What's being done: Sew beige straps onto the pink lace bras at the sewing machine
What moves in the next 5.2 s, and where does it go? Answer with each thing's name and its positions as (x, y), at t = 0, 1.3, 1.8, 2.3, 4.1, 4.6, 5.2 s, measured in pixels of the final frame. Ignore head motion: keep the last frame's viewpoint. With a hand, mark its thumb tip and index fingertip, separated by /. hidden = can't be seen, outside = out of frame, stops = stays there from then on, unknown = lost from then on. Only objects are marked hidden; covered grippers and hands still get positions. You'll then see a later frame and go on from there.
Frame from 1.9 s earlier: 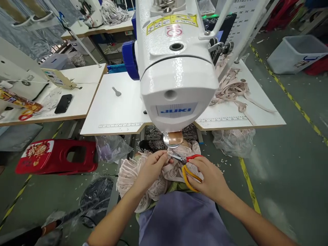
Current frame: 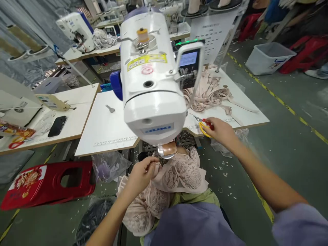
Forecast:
red and yellow scissors: (204, 126) (210, 116) stops
pink lace bra: (180, 174) (182, 158) (181, 157) (176, 158) (184, 173) (186, 170) (177, 164)
left hand: (155, 162)/(159, 161) (168, 155)/(171, 149) (167, 153)/(169, 149) (162, 154)/(166, 150) (173, 176)/(174, 178) (181, 193)/(179, 205) (140, 159)/(139, 167)
right hand: (204, 128)/(204, 125) (172, 135)/(173, 134) (172, 132)/(179, 134) unknown

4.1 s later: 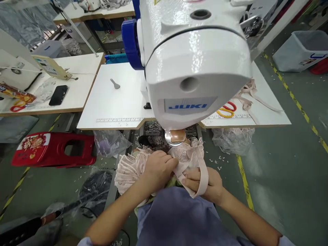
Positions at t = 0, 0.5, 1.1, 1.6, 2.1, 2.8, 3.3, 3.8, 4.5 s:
pink lace bra: (188, 163) (189, 159) (178, 152) (193, 172) (187, 180) (179, 185) (179, 182) (190, 178) (181, 160)
beige strap: hidden hidden hidden (181, 119) (206, 151) (189, 161) (199, 147) (188, 150) (179, 139)
left hand: (175, 163)/(176, 165) (182, 181)/(179, 191) (142, 142)/(140, 149) (196, 180)/(185, 178) (191, 183)/(182, 187) (182, 162)/(174, 170) (179, 161)/(172, 169) (180, 162)/(176, 167) (171, 143)/(176, 140)
right hand: (185, 180)/(182, 184) (195, 162)/(186, 158) (204, 163)/(206, 163) (187, 124)/(182, 117) (206, 151)/(199, 153) (187, 160)/(187, 168) (196, 156)/(192, 159) (184, 154)/(178, 156) (177, 118)/(179, 120)

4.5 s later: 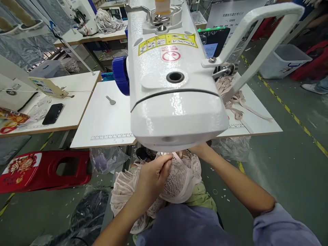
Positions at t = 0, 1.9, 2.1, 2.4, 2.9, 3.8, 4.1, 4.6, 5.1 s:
pink lace bra: (179, 179) (178, 181) (178, 181) (180, 173) (180, 171) (189, 170) stops
left hand: (168, 162)/(173, 157) (173, 155)/(174, 158) (172, 155)/(174, 156) (166, 160)/(170, 160) (163, 160)/(169, 162) (183, 168)/(178, 152) (180, 166)/(177, 152) (179, 165)/(177, 153) (172, 166)/(168, 153)

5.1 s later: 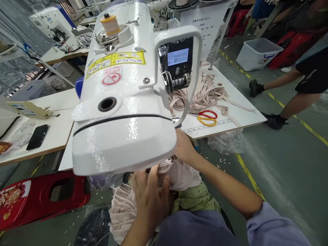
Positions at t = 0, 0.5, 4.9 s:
pink lace bra: (180, 175) (169, 181) hidden
left hand: (164, 175)/(158, 162) (162, 167)/(151, 162) unknown
right hand: (165, 139)/(164, 140) (170, 161)/(174, 159) unknown

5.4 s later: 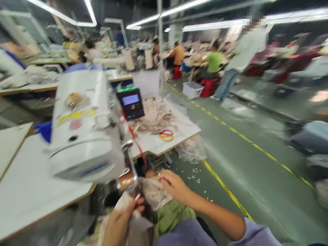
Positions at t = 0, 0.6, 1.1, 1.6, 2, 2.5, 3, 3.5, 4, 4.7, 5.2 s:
pink lace bra: (149, 197) (134, 206) (134, 203) (136, 200) (138, 200) (137, 199) (138, 197) (137, 198) (136, 199) (137, 197) (134, 205)
right hand: (162, 183)/(157, 184) (138, 198)/(142, 203) (140, 198)/(141, 202) (144, 204)/(144, 208) (148, 193)/(147, 197) (150, 197)/(151, 197) (147, 198)/(148, 200) (147, 203)/(147, 205) (146, 198)/(151, 201) (145, 202)/(150, 203) (142, 198)/(145, 202)

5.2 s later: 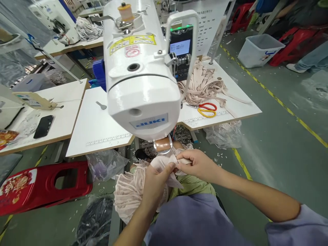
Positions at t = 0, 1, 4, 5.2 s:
pink lace bra: (168, 167) (165, 159) (170, 157) (172, 165)
left hand: (171, 163)/(168, 164) (161, 161)/(166, 148) (165, 158)/(162, 142) (170, 157)/(171, 170)
right hand: (178, 165)/(179, 168) (168, 145)/(165, 146) (170, 130)/(167, 124) (172, 160)/(170, 160)

